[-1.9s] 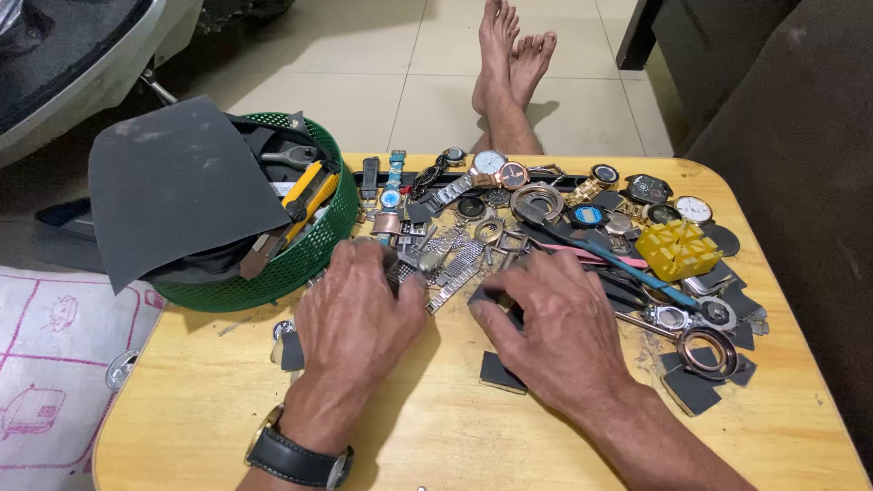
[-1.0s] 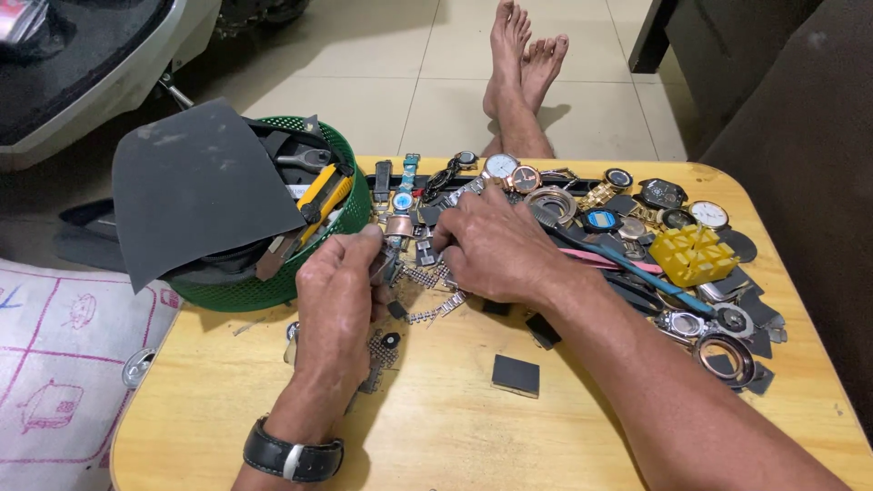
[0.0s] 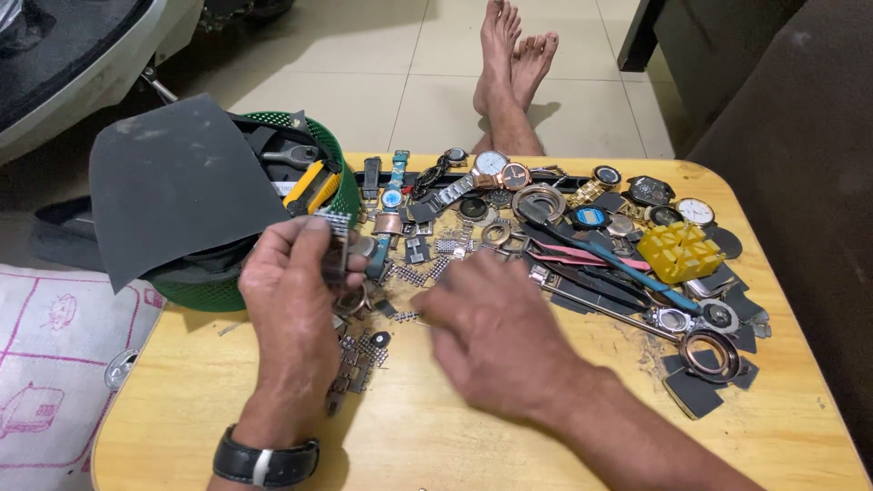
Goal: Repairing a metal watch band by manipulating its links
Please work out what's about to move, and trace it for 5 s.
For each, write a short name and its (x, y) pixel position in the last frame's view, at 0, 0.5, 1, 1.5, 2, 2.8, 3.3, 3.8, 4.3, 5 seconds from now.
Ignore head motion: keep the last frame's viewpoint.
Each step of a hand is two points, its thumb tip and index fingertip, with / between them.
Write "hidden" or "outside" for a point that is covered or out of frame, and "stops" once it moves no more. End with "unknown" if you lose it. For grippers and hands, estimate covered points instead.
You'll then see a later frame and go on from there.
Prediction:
silver metal link watch band: (336, 248) (333, 251) (333, 248) (364, 265) (391, 260) (414, 280) (416, 284) (416, 284) (408, 277) (399, 278)
dark square sanding pad: (509, 368) (509, 368) (509, 368) (558, 344) (570, 336) (582, 329) stops
left hand: (318, 226)/(319, 223) (317, 232)/(321, 231) (317, 230)/(320, 226) (349, 253)/(353, 247) (383, 255)/(388, 257) (406, 272)/(410, 277) (405, 273)/(409, 277) (406, 274)/(407, 276) (397, 270)/(402, 273) (389, 271)/(392, 259)
right hand: (436, 323)/(421, 310) (409, 363)/(390, 337) (359, 437)/(346, 379) (413, 348)/(403, 313) (474, 300)/(461, 284) (463, 318)/(456, 312) (482, 323)/(468, 310) (454, 322)/(461, 333) (460, 298)/(459, 289) (439, 302)/(441, 300)

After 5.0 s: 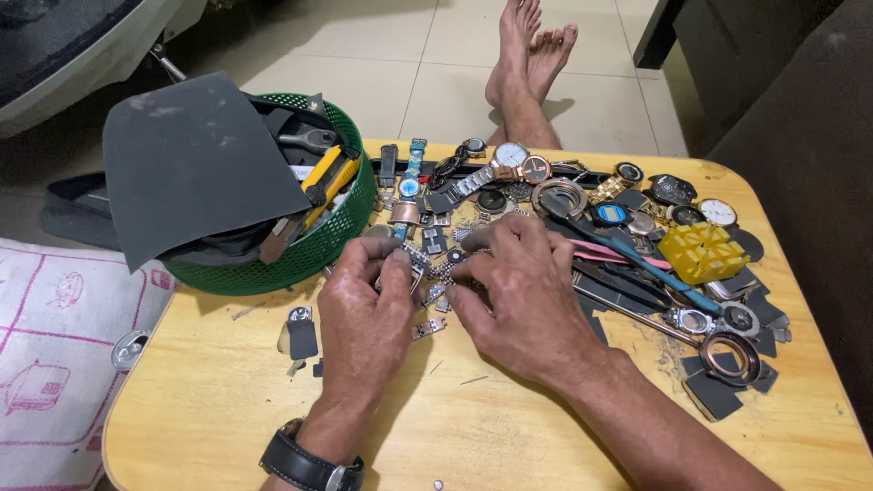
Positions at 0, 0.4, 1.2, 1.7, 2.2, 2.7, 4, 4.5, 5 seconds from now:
silver metal link watch band: (416, 270) (399, 265) (406, 263) (409, 268) (412, 265) (419, 271) (449, 278) stops
left hand: (407, 262)/(410, 251) (386, 253)/(381, 233) (400, 259)/(397, 239) (398, 265)/(409, 237) (399, 262)/(402, 231) (408, 265)/(414, 241) (432, 267)/(428, 237) (429, 269)/(425, 241) (438, 269)/(444, 245)
right hand: (455, 295)/(457, 294) (482, 264)/(475, 265) (490, 277)/(491, 267) (513, 258)/(494, 252) (506, 292)/(498, 288) (473, 268)/(472, 275) (474, 254)/(462, 221) (472, 264)/(462, 245) (476, 253)/(483, 223)

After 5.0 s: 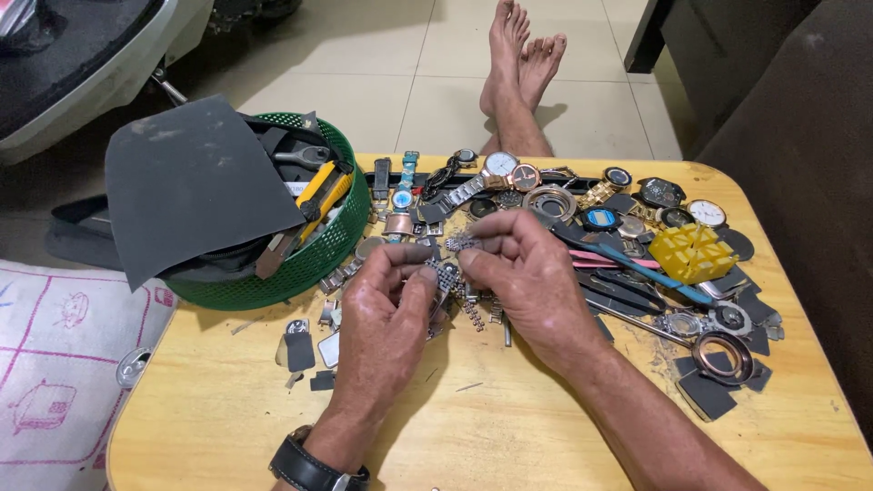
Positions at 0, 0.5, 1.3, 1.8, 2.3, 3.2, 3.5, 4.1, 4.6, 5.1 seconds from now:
silver metal link watch band: (443, 285) (443, 282) (438, 280) (441, 281) (442, 281) (440, 297) (439, 298) (415, 280) stops
short silver band link piece: (460, 244) (441, 257) (445, 252) (447, 251) (443, 249) (446, 258) (445, 261) hidden hidden hidden
left hand: (427, 276)/(433, 253) (427, 279)/(418, 245) (425, 276)/(423, 247) (427, 276)/(425, 247) (428, 277)/(428, 247) (435, 274)/(439, 260) (435, 273)/(444, 275) (394, 263)/(407, 270) stops
right hand: (464, 259)/(471, 229) (450, 266)/(449, 244) (448, 270)/(454, 245) (456, 259)/(456, 239) (450, 260)/(451, 242) (448, 276)/(450, 248) (449, 281)/(448, 254) (459, 246)/(453, 249) (463, 239)/(459, 248) (459, 258)/(446, 250)

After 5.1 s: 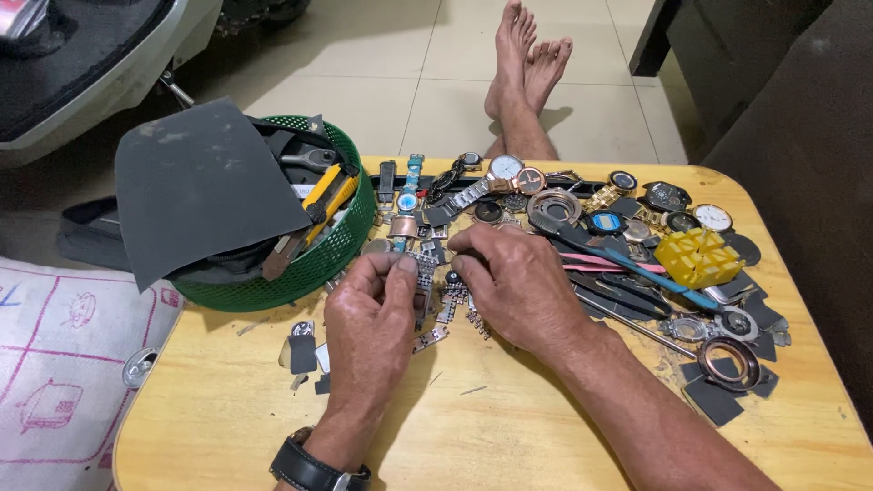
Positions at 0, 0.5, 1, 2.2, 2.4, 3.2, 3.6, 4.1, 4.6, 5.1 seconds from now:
right hand: (464, 263)/(451, 254) (475, 259)/(463, 230) (463, 271)/(449, 255) (455, 264)/(456, 240) (455, 266)/(455, 244) (454, 282)/(456, 260) (453, 282)/(455, 260) (453, 281)/(455, 258) (444, 278)/(449, 265) (447, 280)/(442, 277)

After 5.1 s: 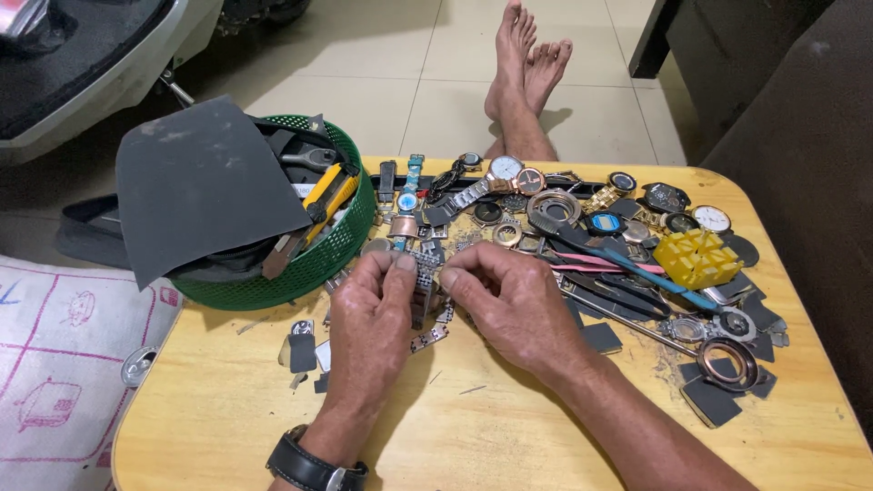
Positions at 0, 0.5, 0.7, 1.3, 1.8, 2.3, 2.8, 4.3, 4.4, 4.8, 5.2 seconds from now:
silver metal link watch band: (423, 285) (425, 287) (424, 287) (436, 284) stops
left hand: (404, 262)/(423, 274) (408, 265)/(426, 278) (407, 261)/(426, 275) (422, 265)/(436, 280) (431, 265)/(437, 274) (425, 265)/(435, 275) (423, 266)/(434, 277) (429, 265)/(435, 271) (426, 266)/(433, 273) (415, 263)/(425, 272) (425, 266)/(431, 274)
right hand: (447, 280)/(442, 278) (449, 282)/(446, 279) (446, 283)/(449, 267) (452, 265)/(451, 248) (461, 263)/(462, 249) (456, 281)/(453, 251) (461, 258)/(457, 241) (460, 262)/(453, 248) (463, 267)/(458, 250) (471, 258)/(462, 242) (466, 261)/(448, 256)

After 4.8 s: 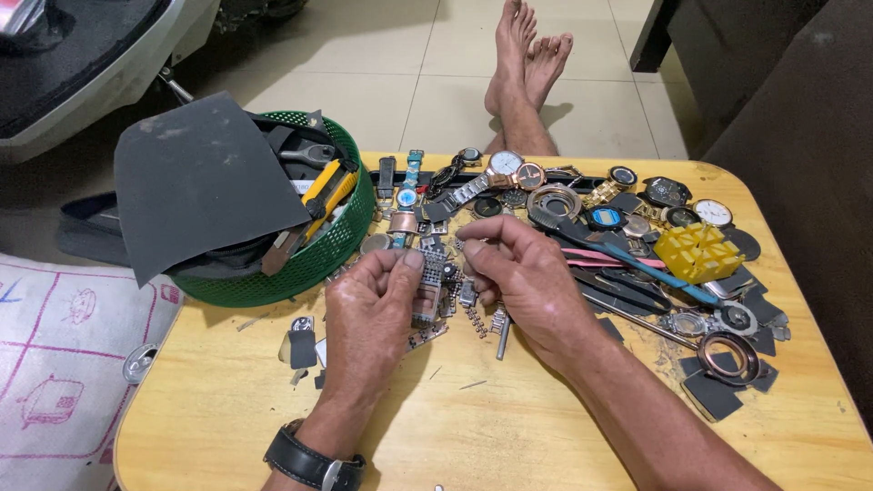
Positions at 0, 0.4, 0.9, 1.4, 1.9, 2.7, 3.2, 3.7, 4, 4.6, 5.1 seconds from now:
silver metal link watch band: (428, 282) (435, 283) (435, 294) (439, 295) (438, 301) (435, 289) (423, 281) (426, 284) stops
left hand: (412, 257)/(423, 266) (423, 260)/(429, 269) (427, 261)/(432, 267) (434, 272)/(443, 276) (435, 275)/(442, 281) (424, 270)/(433, 278) (404, 260)/(414, 263) (410, 261)/(420, 267) (409, 262)/(420, 267) (412, 262)/(421, 267) (417, 265)/(429, 273)
right hand: (469, 253)/(460, 237) (464, 256)/(446, 251) (454, 271)/(449, 281) (456, 266)/(452, 281) (459, 278)/(453, 286) (461, 266)/(452, 271) (457, 280)/(449, 261) (450, 281)/(461, 250) (451, 281)/(461, 251) (453, 282)/(460, 251) (461, 278)/(464, 259)

